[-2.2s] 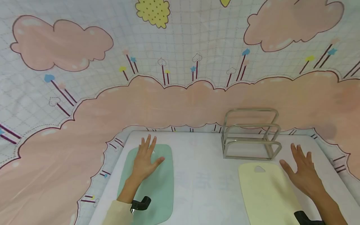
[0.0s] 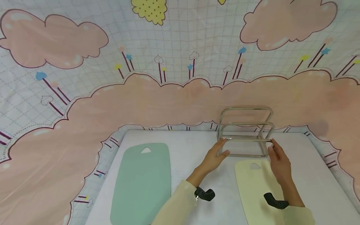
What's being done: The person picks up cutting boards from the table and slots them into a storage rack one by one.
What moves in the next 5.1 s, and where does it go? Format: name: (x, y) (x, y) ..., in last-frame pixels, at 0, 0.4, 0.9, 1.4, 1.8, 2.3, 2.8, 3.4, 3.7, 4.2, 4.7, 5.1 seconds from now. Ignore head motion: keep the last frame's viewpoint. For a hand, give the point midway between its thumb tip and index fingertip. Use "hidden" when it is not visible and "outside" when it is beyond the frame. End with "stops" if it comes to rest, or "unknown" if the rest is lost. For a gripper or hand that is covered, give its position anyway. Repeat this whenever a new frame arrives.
metal wire rack: (246, 134) (242, 134) (236, 135) (230, 135) (228, 136) (221, 136) (218, 137) (214, 138) (214, 139) (210, 140) (206, 142) (205, 143)
left hand: (224, 144) (220, 146) (215, 148) (210, 149) (207, 149) (197, 150) (194, 152) (192, 155) (192, 156) (188, 159) (184, 160) (182, 161)
right hand: (269, 143) (263, 142) (256, 144) (251, 145) (248, 146) (240, 147) (236, 148) (234, 149) (233, 149) (230, 150) (226, 153) (224, 156)

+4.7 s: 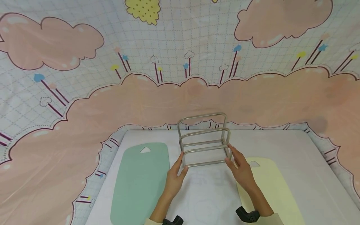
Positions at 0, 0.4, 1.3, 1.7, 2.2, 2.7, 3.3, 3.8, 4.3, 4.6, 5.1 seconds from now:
metal wire rack: (204, 141) (203, 142) (202, 145) stops
left hand: (181, 159) (179, 160) (177, 161) (175, 162) (175, 162) (175, 163) (174, 164) (172, 165) (150, 166) (139, 169) (125, 172)
right hand: (223, 152) (222, 155) (220, 160) (219, 161) (218, 163) (218, 163) (218, 165) (218, 166) (211, 172) (192, 175) (172, 184)

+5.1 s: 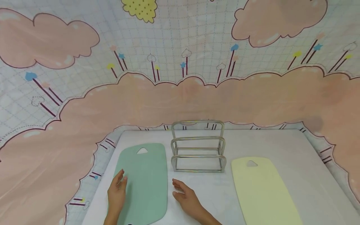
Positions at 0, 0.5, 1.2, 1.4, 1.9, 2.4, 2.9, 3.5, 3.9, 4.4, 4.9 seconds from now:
left hand: (121, 173) (114, 174) (107, 172) (109, 171) (111, 173) (111, 175) (111, 176) (111, 177) (109, 177) (103, 174) (100, 172)
right hand: (169, 184) (165, 182) (161, 180) (159, 180) (161, 176) (162, 176) (160, 175) (162, 175) (164, 172) (162, 169) (162, 167)

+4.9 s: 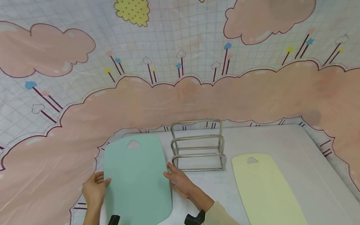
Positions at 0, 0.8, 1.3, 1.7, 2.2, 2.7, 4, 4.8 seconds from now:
green cutting board: (137, 179) (132, 176) (129, 173) (128, 167) (126, 159) (121, 150) (138, 133) (147, 131)
left hand: (102, 175) (96, 170) (91, 170) (91, 165) (87, 161) (84, 155) (107, 140) (116, 137)
right hand: (163, 167) (158, 162) (155, 160) (155, 157) (156, 151) (156, 144) (170, 129) (178, 127)

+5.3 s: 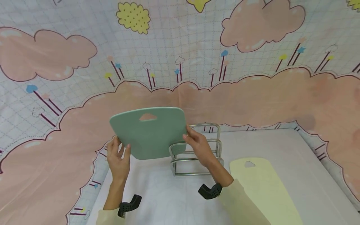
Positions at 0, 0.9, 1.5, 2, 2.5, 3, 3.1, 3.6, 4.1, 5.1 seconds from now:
green cutting board: (151, 133) (160, 130) (164, 129) (169, 128) (174, 127) (178, 127) (179, 127) (183, 127) (186, 128) (190, 127)
left hand: (120, 140) (130, 137) (134, 137) (139, 135) (143, 134) (147, 133) (148, 133) (152, 133) (155, 132) (159, 131)
right hand: (181, 129) (190, 128) (194, 126) (200, 125) (204, 125) (208, 125) (209, 125) (213, 126) (216, 126) (219, 126)

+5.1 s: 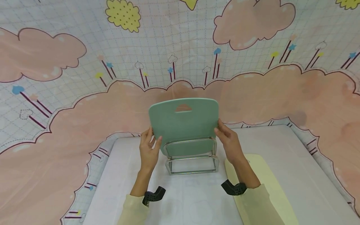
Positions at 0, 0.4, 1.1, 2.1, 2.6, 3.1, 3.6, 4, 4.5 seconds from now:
left hand: (153, 131) (154, 130) (157, 130) (157, 128) (157, 127) (158, 126) (156, 127) (156, 129) (152, 138)
right hand: (213, 124) (214, 124) (216, 125) (216, 123) (215, 121) (215, 121) (216, 121) (216, 123) (221, 126)

